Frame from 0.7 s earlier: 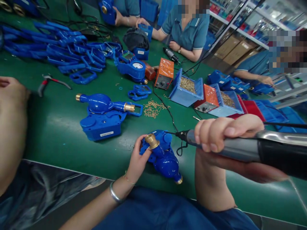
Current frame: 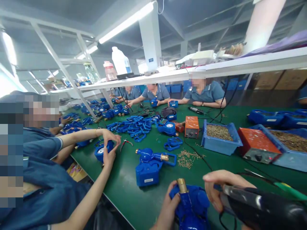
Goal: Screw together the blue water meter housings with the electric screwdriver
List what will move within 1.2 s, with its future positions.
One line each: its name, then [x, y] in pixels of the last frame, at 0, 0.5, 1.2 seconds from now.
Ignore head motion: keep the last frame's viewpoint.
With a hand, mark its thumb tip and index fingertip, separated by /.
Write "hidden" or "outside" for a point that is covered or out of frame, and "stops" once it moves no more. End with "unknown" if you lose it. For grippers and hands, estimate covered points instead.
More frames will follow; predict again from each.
blue water meter housing with brass ends: [192, 208] [195, 215] [191, 227]
left hand: [180, 193]/[179, 182] [182, 195]/[179, 184] [175, 195]/[172, 184]

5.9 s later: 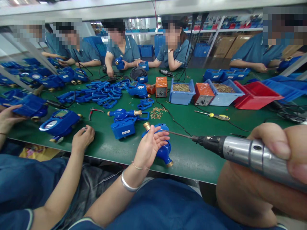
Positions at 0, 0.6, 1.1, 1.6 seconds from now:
blue water meter housing with brass ends: [162, 148] hidden hidden [165, 142]
black and silver electric screwdriver: hidden [298, 132] [222, 132] [275, 138]

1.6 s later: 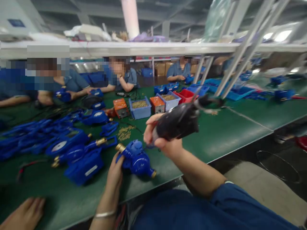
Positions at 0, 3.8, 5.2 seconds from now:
black and silver electric screwdriver: [172, 126] [175, 113] [161, 128]
left hand: [115, 154]/[115, 152] [126, 152]/[123, 150] [138, 160]/[127, 150]
right hand: [153, 149]/[146, 128] [174, 135]/[156, 127] [141, 167]/[139, 146]

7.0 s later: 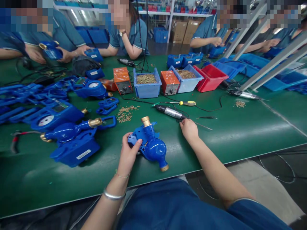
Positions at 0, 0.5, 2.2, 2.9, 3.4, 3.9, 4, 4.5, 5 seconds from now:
blue water meter housing with brass ends: [150, 144] hidden [150, 144] [150, 146] [149, 149] [146, 149] [146, 149] [145, 150] [152, 150]
right hand: [183, 123]/[183, 124] [167, 128]/[167, 123] [140, 125]/[136, 125] [137, 110]/[139, 108] [126, 131]/[124, 133] [131, 139]/[131, 141] [132, 139]/[132, 142] [131, 135]/[131, 140] [128, 137]/[130, 138]

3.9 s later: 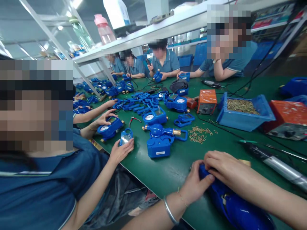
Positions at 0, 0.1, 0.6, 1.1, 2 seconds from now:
blue water meter housing with brass ends: [234, 203] [233, 202] [232, 204] [239, 210] [236, 199]
left hand: [213, 176]/[209, 165] [214, 178]/[211, 165] [211, 177]/[209, 165] [138, 139]/[144, 142] [213, 174]/[207, 164]
right hand: [210, 171]/[209, 173] [210, 171]/[209, 175] [211, 166]/[210, 172] [210, 167]/[210, 169] [274, 159]/[272, 153]

